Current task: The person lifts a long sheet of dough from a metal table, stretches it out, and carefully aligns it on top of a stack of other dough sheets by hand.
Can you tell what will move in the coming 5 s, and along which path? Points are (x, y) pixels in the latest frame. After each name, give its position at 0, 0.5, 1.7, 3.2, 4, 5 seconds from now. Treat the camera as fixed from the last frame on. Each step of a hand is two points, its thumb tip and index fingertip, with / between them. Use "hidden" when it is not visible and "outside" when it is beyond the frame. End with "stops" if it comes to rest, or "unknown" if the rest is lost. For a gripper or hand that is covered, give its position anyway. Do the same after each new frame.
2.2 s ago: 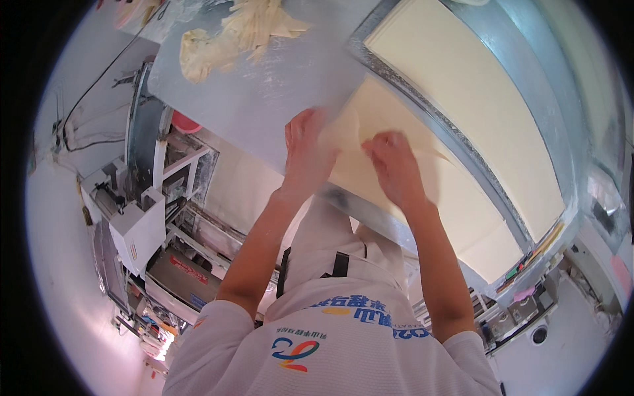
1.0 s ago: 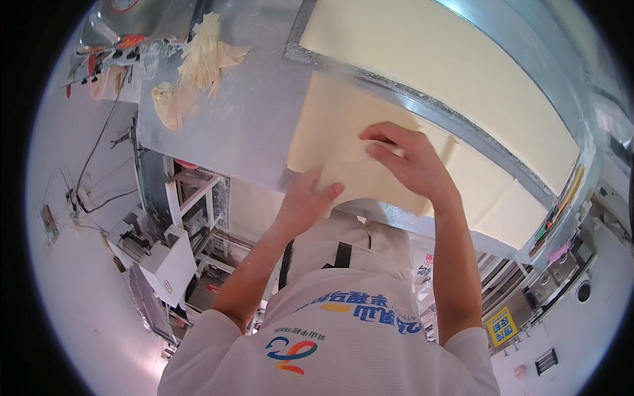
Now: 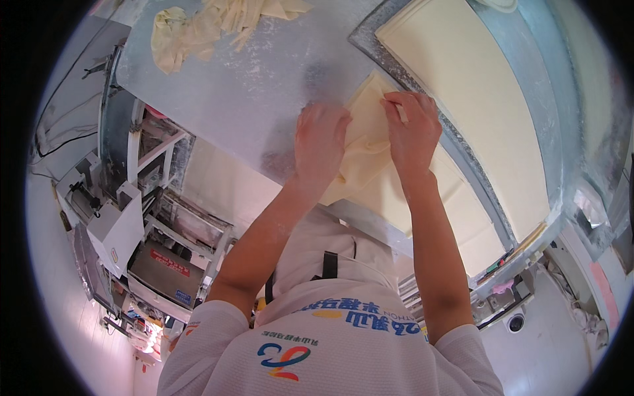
long pale dough sheet: (436, 188) (422, 190) (420, 193) (425, 199) (428, 199) (419, 192)
left hand: (344, 119)/(345, 115) (344, 135)/(345, 130) (319, 164)/(310, 160) (332, 156)/(334, 149) (332, 156)/(335, 145) (315, 130)/(317, 124)
right hand: (388, 103)/(390, 99) (395, 119)/(405, 114) (397, 115)/(401, 108) (383, 136)/(394, 132) (386, 133)/(396, 128) (375, 107)/(372, 92)

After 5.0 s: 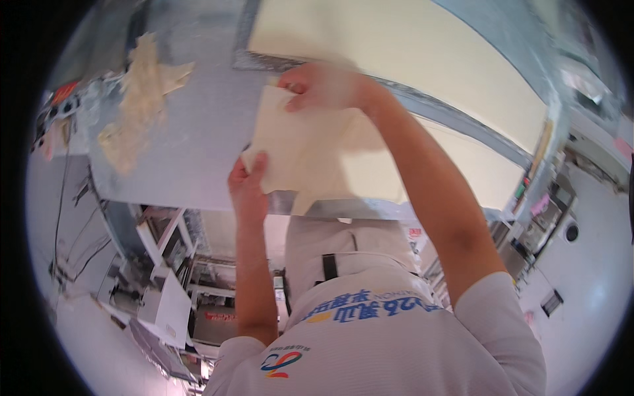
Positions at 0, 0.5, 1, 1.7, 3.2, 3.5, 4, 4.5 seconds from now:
long pale dough sheet: (381, 158) (375, 159) (392, 152) (384, 151) (381, 151) (383, 147) (390, 142) (390, 142)
left hand: (259, 155)/(261, 148) (247, 163)/(243, 164) (313, 159)/(305, 150) (268, 107)/(257, 92) (243, 142)/(231, 131) (244, 140)/(233, 127) (376, 154)/(380, 121) (440, 155)/(451, 129)
right hand: (286, 109)/(283, 96) (270, 85)/(271, 77) (365, 149)/(365, 146) (361, 155)/(360, 152) (372, 157)/(384, 129) (369, 155)/(381, 124) (422, 167)/(438, 145) (466, 177)/(481, 162)

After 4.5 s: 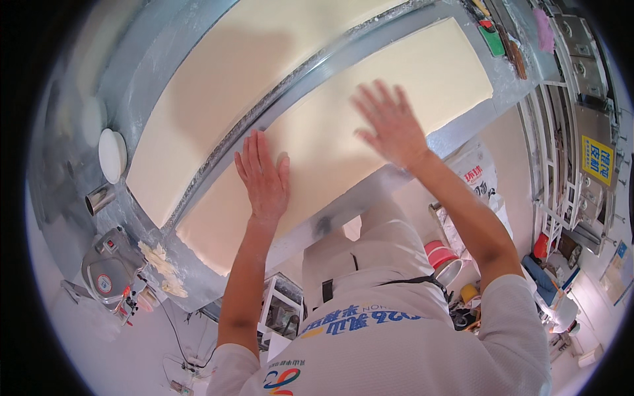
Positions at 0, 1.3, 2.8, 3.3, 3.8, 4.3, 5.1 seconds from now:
long pale dough sheet: (322, 139) (322, 153) (334, 148) stops
long pale dough sheet: (243, 64) (243, 64) (243, 64) (243, 64) (243, 64) (243, 64) (264, 65)
left hand: (286, 159)/(261, 135) (276, 140)/(274, 133) (276, 140)/(264, 128) (319, 174)/(297, 145) (320, 195)/(300, 166) (221, 244)/(202, 250) (315, 107)/(306, 89)
right hand: (360, 130)/(358, 96) (319, 113)/(304, 103) (303, 135)/(285, 113) (334, 153)/(323, 121) (425, 83)/(434, 56) (468, 85)/(481, 70) outside

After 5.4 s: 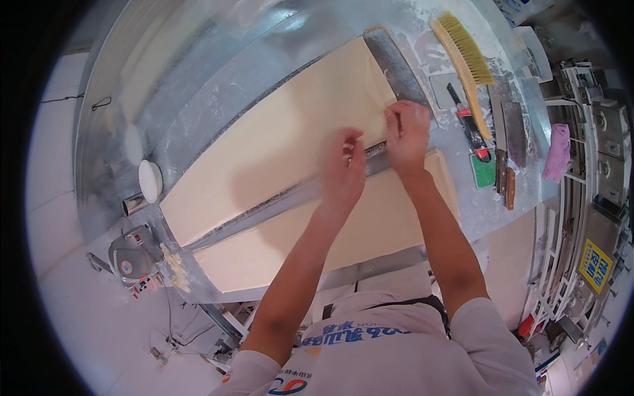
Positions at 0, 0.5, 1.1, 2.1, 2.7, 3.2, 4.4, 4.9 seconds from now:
long pale dough sheet: (282, 141) (285, 143) (285, 149) (282, 148) (278, 151) (280, 155) (233, 164) (213, 231)
left hand: (360, 147)/(359, 136) (392, 139)/(390, 117) (386, 133)/(387, 124) (388, 134)/(376, 117) (371, 124)/(359, 110) (337, 114)/(323, 101) (185, 173)/(186, 166) (142, 266)/(139, 259)
right hand: (389, 114)/(390, 109) (413, 123)/(409, 113) (407, 132)/(406, 117) (394, 126)/(400, 115) (389, 124)/(393, 111) (407, 122)/(409, 117) (170, 254)/(165, 243) (208, 257)/(203, 255)

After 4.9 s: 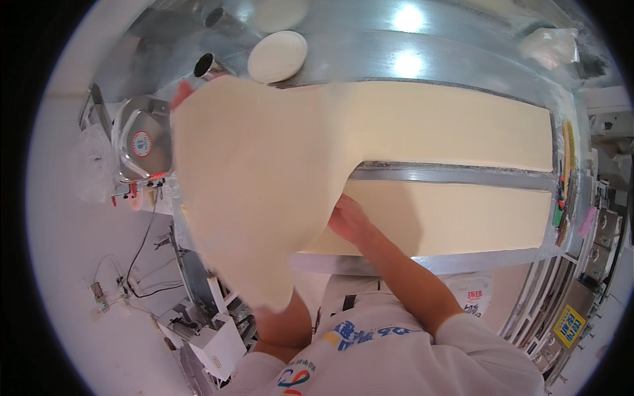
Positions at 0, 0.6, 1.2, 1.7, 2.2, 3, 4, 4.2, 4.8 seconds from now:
long pale dough sheet: (267, 173) (242, 213) (409, 206) (413, 198) (413, 196) (412, 197) (404, 204) (405, 209) (406, 211)
left hand: (216, 145)/(218, 131) (176, 261)/(170, 240) (357, 183)/(346, 147) (437, 193)/(433, 155) (450, 203)/(449, 164) (443, 202)/(442, 166) (399, 216)/(388, 185) (376, 224)/(367, 198) (366, 211)/(357, 188)
right hand: (327, 193)/(312, 188) (313, 117)/(297, 110) (548, 211)/(543, 196) (533, 233)/(529, 222) (528, 217)/(524, 220) (531, 222)/(530, 218) (535, 228)/(534, 228) (535, 228)/(534, 228) (533, 228)/(539, 222)

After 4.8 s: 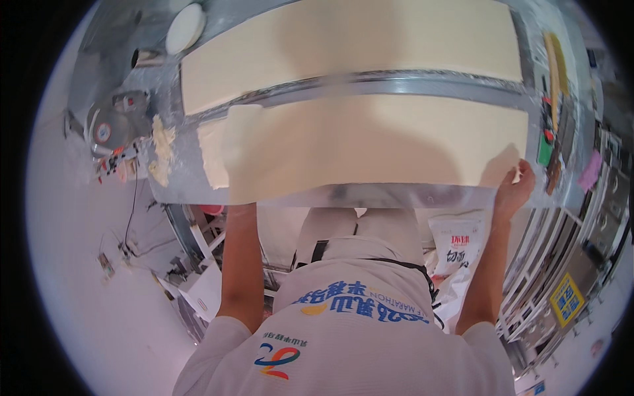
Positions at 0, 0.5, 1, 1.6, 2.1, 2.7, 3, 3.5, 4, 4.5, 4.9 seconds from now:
long pale dough sheet: (367, 142) (358, 128) (369, 119) (358, 124) (368, 143) stops
left hand: (244, 138)/(244, 118) (240, 145)/(241, 128) (251, 153)/(251, 135) (220, 176)/(224, 173) (228, 163)/(215, 152) (270, 154)/(257, 130) (295, 160)/(281, 133) (262, 143)/(239, 133) (244, 144)/(226, 129) (223, 144)/(210, 138) (452, 74)/(457, 64)
right hand: (510, 167)/(519, 160) (253, 114)/(258, 104) (204, 132)/(210, 132) (214, 129)/(219, 118) (236, 126)/(223, 117) (360, 194)/(355, 167) (416, 175)/(424, 149) (459, 160)/(473, 139) (447, 148)/(462, 127) (505, 137)/(510, 130) (522, 89)/(525, 70)

